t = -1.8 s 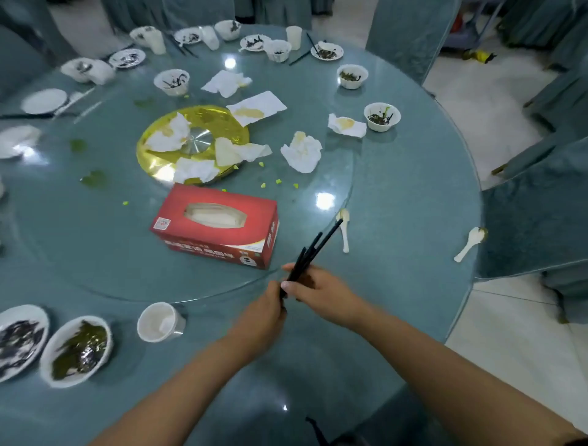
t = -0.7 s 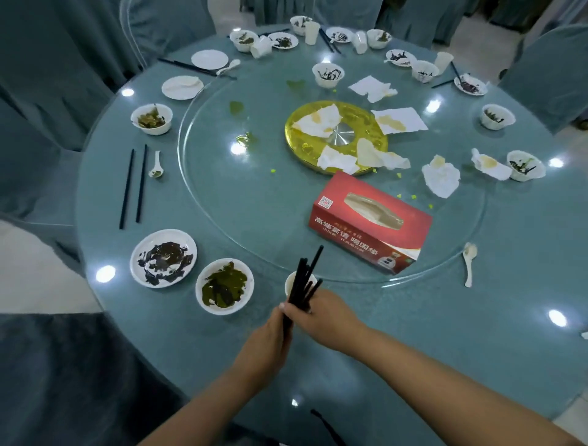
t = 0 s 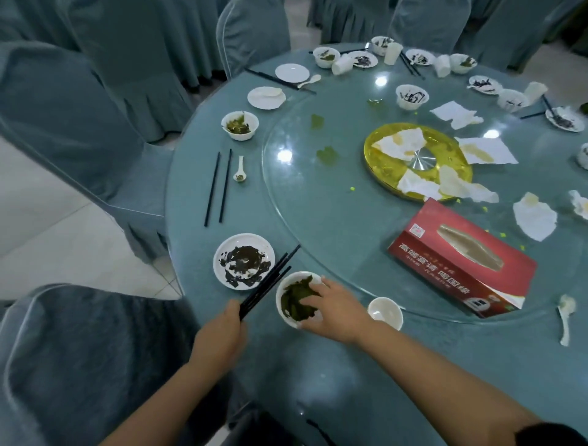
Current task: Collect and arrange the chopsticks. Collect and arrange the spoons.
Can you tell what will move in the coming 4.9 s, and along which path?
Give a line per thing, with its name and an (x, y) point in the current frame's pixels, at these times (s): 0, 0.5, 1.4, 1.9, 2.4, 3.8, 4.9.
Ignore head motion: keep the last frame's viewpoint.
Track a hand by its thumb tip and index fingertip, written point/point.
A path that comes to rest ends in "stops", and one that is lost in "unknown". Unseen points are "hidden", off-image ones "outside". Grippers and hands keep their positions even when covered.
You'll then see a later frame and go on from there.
bundle of black chopsticks: (254, 297) (258, 305) (270, 300) (276, 301) stops
white bowl with green leftovers: (301, 299) (311, 298) (317, 296) stops
white ceramic spoon: (565, 317) (565, 317) (565, 317) (565, 317) (565, 317) (581, 351) (483, 324)
stained white ceramic spoon: outside outside outside outside outside outside (512, 334)
left hand: (245, 314)/(240, 313) (246, 319)/(246, 310) (276, 303)/(263, 296) (384, 278)/(369, 252) outside/(576, 318) (573, 355)/(570, 356) (493, 341)/(505, 342)
right hand: (298, 321)/(298, 300) (311, 323)/(317, 316) (317, 314)/(318, 293) (410, 307)/(412, 278) outside outside (511, 397)/(538, 334)

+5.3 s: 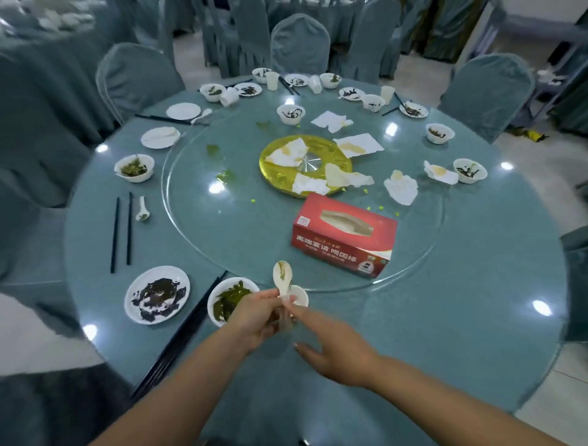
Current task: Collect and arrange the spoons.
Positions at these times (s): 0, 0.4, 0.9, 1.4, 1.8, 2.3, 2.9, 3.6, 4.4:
stained white ceramic spoon: (284, 287) (250, 304) (250, 290) (198, 276) (123, 268) (131, 277) (131, 283) stops
pair of black chopsticks: (122, 232) (122, 232) (122, 232) (122, 232) (122, 232) (122, 232) (121, 227) (114, 238) (152, 273)
left hand: (294, 300)/(299, 296) (252, 317)/(262, 307) (244, 304)/(252, 308) (187, 290)/(191, 290) (116, 273)/(120, 277) (122, 284)/(121, 287) (127, 249)/(110, 255) (109, 268)/(100, 274) (116, 317)/(122, 316)
right hand: (293, 341)/(283, 295) (260, 285)/(259, 266) (260, 271)/(258, 273) (213, 259)/(207, 255) (176, 248)/(178, 234) (165, 256)/(169, 246) (175, 245)/(179, 234) (181, 250)/(185, 241) (176, 270)/(178, 253)

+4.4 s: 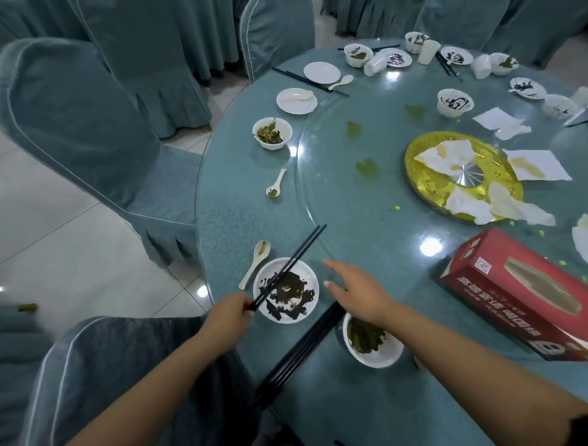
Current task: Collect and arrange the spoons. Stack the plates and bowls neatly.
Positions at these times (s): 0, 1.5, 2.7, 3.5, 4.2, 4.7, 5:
left hand: (250, 306)/(255, 305) (302, 343)/(296, 308) unknown
right hand: (324, 280)/(323, 257) (346, 327)/(339, 294) outside outside (69, 99)/(92, 74) (161, 106)/(187, 90) (216, 116)/(241, 105)

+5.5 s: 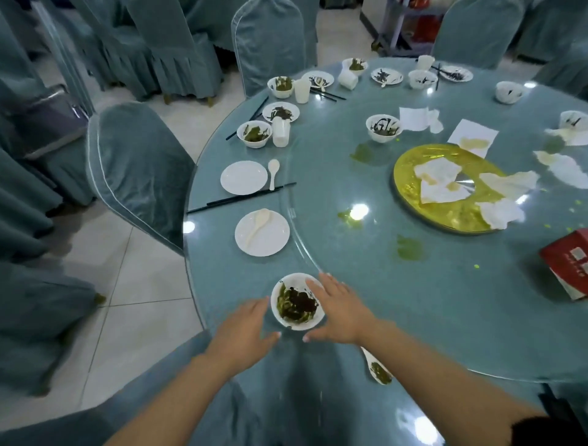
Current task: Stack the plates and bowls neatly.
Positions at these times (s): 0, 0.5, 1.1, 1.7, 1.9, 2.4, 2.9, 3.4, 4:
white bowl with greens and dark sauce: (299, 301) (296, 286) (318, 243) (315, 291) (316, 321) (320, 333) stops
small white plate: (262, 233) (262, 233) (264, 233) (259, 280) (257, 308) (254, 320) stops
cream ceramic spoon: (257, 225) (257, 225) (261, 220) (256, 267) (254, 294) (252, 302) (247, 313) stops
left hand: (282, 328)/(271, 292) (261, 297)/(252, 269) (285, 246)/(251, 207) (277, 305)/(246, 251) (276, 337)/(241, 275) (281, 332)/(242, 284) (262, 278)/(236, 248) (243, 224)/(225, 201) (239, 224)/(224, 203)
right hand: (303, 336)/(307, 276) (290, 314)/(297, 254) (304, 264)/(326, 212) (306, 318)/(318, 256) (310, 352)/(316, 285) (325, 322)/(338, 279) (325, 298)/(338, 263) (304, 244)/(317, 220) (297, 247)/(311, 224)

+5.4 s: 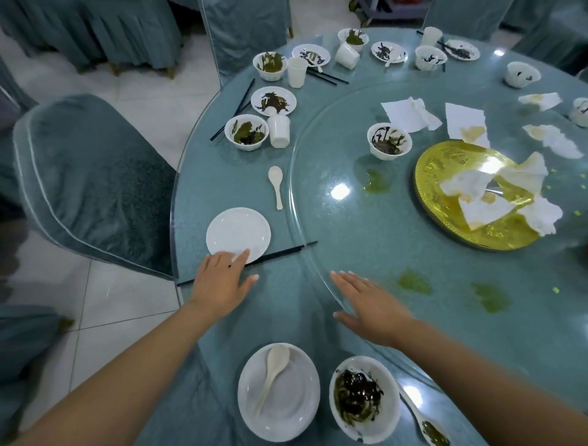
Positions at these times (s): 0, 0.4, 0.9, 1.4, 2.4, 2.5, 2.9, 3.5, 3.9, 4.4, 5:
small white plate: (278, 392) (278, 392) (278, 392) (278, 392) (278, 392) (278, 392) (278, 392) (285, 377) (364, 378) outside outside
cream ceramic spoon: (271, 375) (271, 375) (271, 375) (269, 371) (264, 362) (249, 361) (246, 374) (265, 354) (351, 348) outside outside
small white plate: (238, 235) (239, 234) (257, 238) (266, 365) (324, 354) (313, 358) (279, 386) (285, 372) (365, 372) outside outside
left hand: (258, 273)/(243, 248) (275, 251)/(224, 211) (285, 265)/(245, 208) (292, 413)/(256, 324) (252, 378)/(245, 381) (239, 378)/(234, 393) (241, 397)/(236, 410) (252, 374)/(249, 389) (338, 371)/(331, 386) outside outside
right hand: (333, 308)/(331, 266) (338, 301)/(337, 259) (329, 292)/(332, 257) (310, 352)/(311, 327) (353, 336)/(347, 324) (339, 338)/(335, 327) (314, 362)/(310, 368) (321, 355)/(312, 371) (410, 375)/(392, 367) outside outside

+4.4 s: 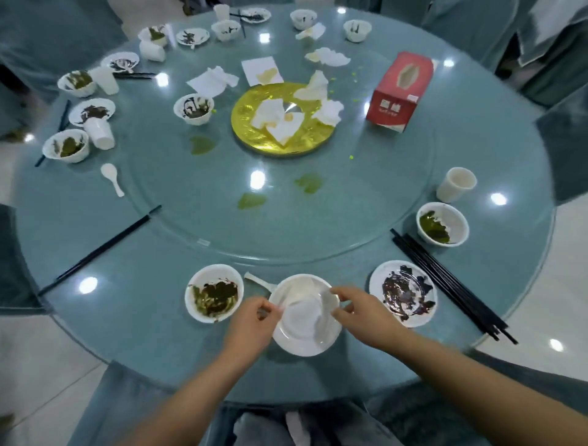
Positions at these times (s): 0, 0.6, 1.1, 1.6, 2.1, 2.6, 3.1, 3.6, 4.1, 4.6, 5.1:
stained white ceramic spoon: hidden (378, 323) (378, 323) (378, 323) (378, 323) (378, 323) (346, 312) (313, 300) (290, 292) (292, 295) (330, 305)
white spoon with green residue: (261, 282) (261, 282) (261, 282) (261, 282) (261, 282) (261, 282) (261, 282) (261, 282) (261, 282) (261, 282) (277, 289)
small white plate: (304, 317) (308, 338) (313, 329) (385, 293) (401, 294) stops
cream ceramic spoon: (289, 299) (296, 326) (305, 316) (382, 279) (403, 284) (387, 275) (306, 283) (290, 284) (277, 289) (287, 293) (329, 305)
small white plate: (304, 314) (308, 334) (314, 325) (386, 290) (401, 292) stops
left hand: (281, 307)/(277, 317) (285, 333)/(280, 343) (289, 322)/(285, 329) (367, 282)/(360, 287) (385, 285)/(382, 291) (366, 279)/(366, 287) (290, 303)/(292, 305) (278, 309)/(280, 309) (268, 304)/(273, 304) (280, 306)/(290, 308) (266, 281)/(276, 273)
right hand: (334, 309)/(327, 289) (336, 340)/(332, 313) (335, 330)/(338, 304) (410, 295)/(415, 274) (424, 296)/(431, 277) (419, 290)/(417, 274) (353, 305)/(343, 302) (314, 272)/(311, 271) (301, 267)/(297, 264) (299, 271)/(297, 270) (340, 281)/(339, 277)

